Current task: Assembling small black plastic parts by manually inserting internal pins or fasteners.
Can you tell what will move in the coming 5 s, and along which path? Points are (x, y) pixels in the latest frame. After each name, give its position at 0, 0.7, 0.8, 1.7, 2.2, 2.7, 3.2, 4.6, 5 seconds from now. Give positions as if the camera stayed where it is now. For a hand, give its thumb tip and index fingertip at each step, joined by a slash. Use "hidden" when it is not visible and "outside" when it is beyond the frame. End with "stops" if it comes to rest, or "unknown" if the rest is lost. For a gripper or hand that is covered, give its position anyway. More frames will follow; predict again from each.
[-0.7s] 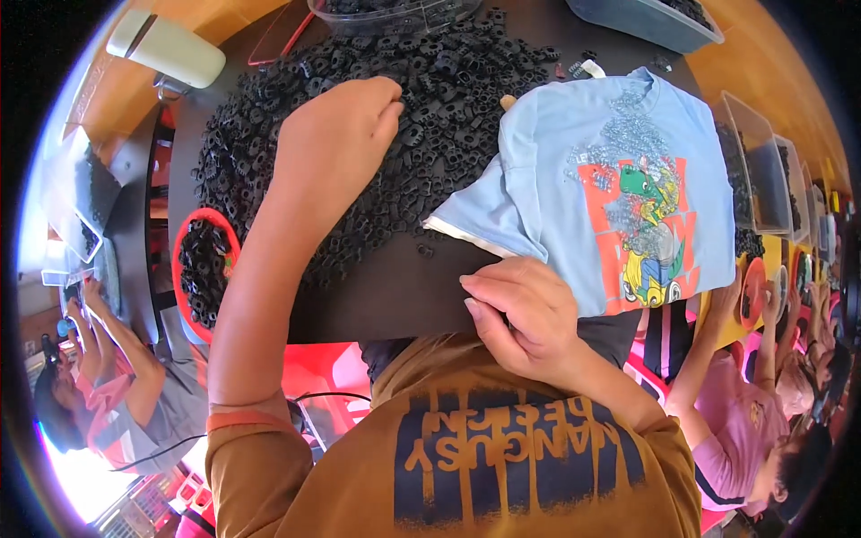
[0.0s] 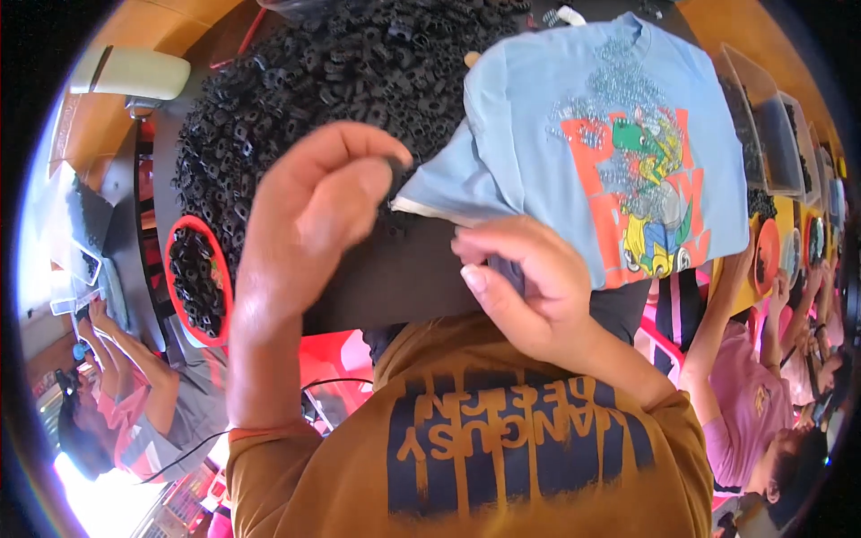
black plastic cord-lock housing: (396, 172) (473, 245) (476, 248) (488, 246) (487, 261) (474, 269) (470, 271) (471, 274) (471, 282)
small metal coil spring: hidden hidden (417, 270) (406, 269) (400, 268) (449, 259) (447, 263) (457, 273) (475, 270)
left hand: (379, 167)/(395, 163) (446, 251)/(460, 225) (447, 254)/(457, 229) (416, 261)/(434, 220) (330, 255)/(404, 190) (340, 232)/(450, 172) (358, 296)/(435, 165) (434, 267)/(443, 251) (446, 279)/(449, 268)
right hand: (465, 281)/(465, 240) (474, 277)/(477, 217) (477, 279)/(484, 230) (485, 268)/(470, 228) (473, 279)/(473, 242) (463, 272)/(458, 249) (464, 271)/(459, 255) (453, 299)/(455, 260) (452, 308)/(458, 268)

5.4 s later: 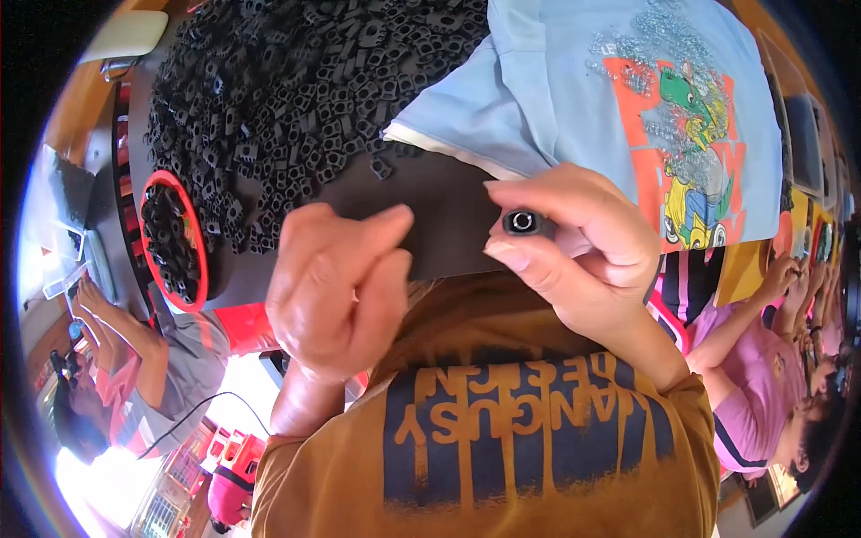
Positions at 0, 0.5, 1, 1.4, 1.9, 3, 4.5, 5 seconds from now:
black plastic cord-lock housing: (525, 222) (516, 209) (502, 218) (502, 220) (494, 231) (483, 243) outside hidden
small metal coil spring: (522, 222) (514, 208) (500, 217) (497, 219) hidden hidden hidden hidden
black plastic plunger insert: (381, 167) hidden hidden hidden (487, 223) (486, 246) hidden hidden
left hand: (392, 239)/(399, 212) (385, 193)/(376, 163) (400, 197)/(401, 175) (408, 204)/(410, 177) (451, 228)/(470, 208) (445, 247)/(470, 210) outside outside
right hand: (481, 255)/(489, 198) (496, 241)/(487, 183) (489, 248)/(481, 191) (484, 249)/(480, 193) (478, 256)/(481, 210) (479, 271)/(478, 235) (490, 259)/(474, 216) (483, 245)/(470, 216)

